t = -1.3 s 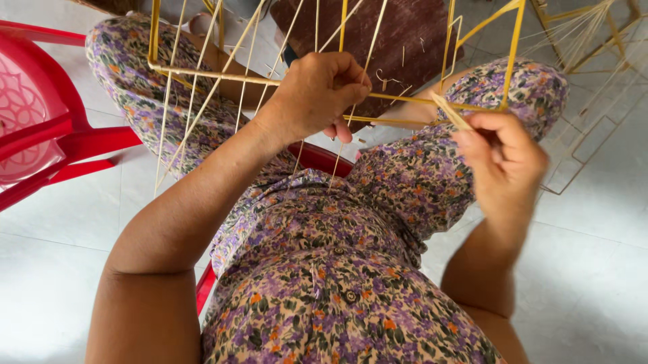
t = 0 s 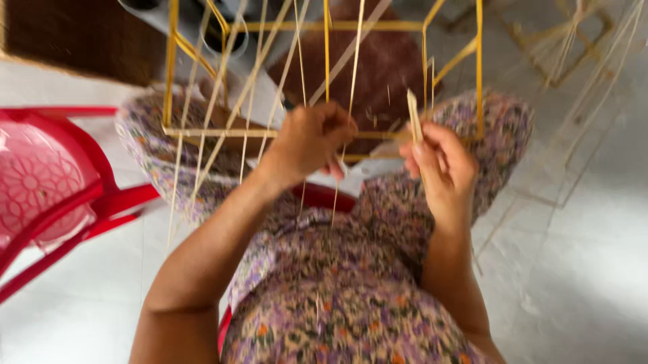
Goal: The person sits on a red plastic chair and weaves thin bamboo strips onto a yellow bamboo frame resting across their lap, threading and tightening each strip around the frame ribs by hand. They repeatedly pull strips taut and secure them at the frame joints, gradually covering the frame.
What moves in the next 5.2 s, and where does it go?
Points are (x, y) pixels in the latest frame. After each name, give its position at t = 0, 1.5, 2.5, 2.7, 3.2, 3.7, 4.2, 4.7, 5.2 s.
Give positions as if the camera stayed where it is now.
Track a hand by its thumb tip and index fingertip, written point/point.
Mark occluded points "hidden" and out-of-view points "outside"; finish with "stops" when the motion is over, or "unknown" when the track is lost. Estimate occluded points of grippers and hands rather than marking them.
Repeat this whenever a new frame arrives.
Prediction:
yellow bamboo frame: (324, 81) (322, 115) (323, 115) (315, 120) (314, 118) (321, 117) stops
flat tan binding strip: (416, 126) (391, 136) (560, 216) (601, 249) (564, 155) (466, 139) (484, 164) (453, 151) (451, 127)
thin pale bamboo stick: (357, 51) (360, 103) (515, 131) (591, 210) (536, 181) hidden hidden hidden hidden
left hand: (352, 133)/(351, 132) (346, 130)/(354, 127) (346, 124)/(344, 141) (348, 122)/(345, 127) (338, 124)/(337, 123) (341, 119)/(344, 117) (344, 137)/(350, 123) (342, 128)/(340, 125) (341, 125)/(340, 127)
right hand: (421, 137)/(417, 122) (376, 139)/(373, 125) (585, 127)/(576, 131) (618, 147)/(608, 147) (553, 165)/(549, 166) (485, 152)/(486, 147) (387, 137)/(388, 136) (356, 148)/(358, 143) (357, 124)/(362, 118)

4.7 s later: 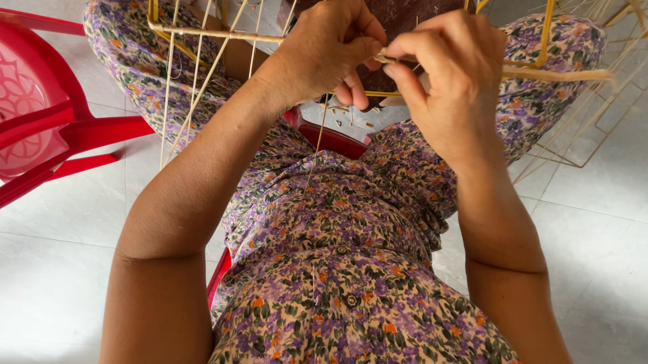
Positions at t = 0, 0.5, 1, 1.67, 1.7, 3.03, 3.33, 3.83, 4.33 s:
yellow bamboo frame: (349, 32) (348, 30) (346, 31) (346, 28) (347, 29) (348, 25) (347, 23) (349, 22) (344, 6)
flat tan binding strip: (511, 72) (512, 42) (541, 40) (384, 10) (383, 11) (379, 10) (375, 6) outside outside
left hand: (375, 42)/(371, 40) (373, 38)/(369, 44) (377, 42)/(374, 41) (381, 31)/(371, 52) (382, 31)/(370, 52) (382, 36)/(376, 49) (377, 29)/(364, 54) (365, 37)/(358, 49) (357, 34)/(352, 45)
right hand: (391, 65)/(398, 55) (395, 35)/(403, 26) (404, 50)/(407, 54) (391, 71)/(383, 60) (390, 65)/(383, 48) outside (619, 83)/(608, 72) (535, 126)/(539, 135) (540, 122)/(540, 130)

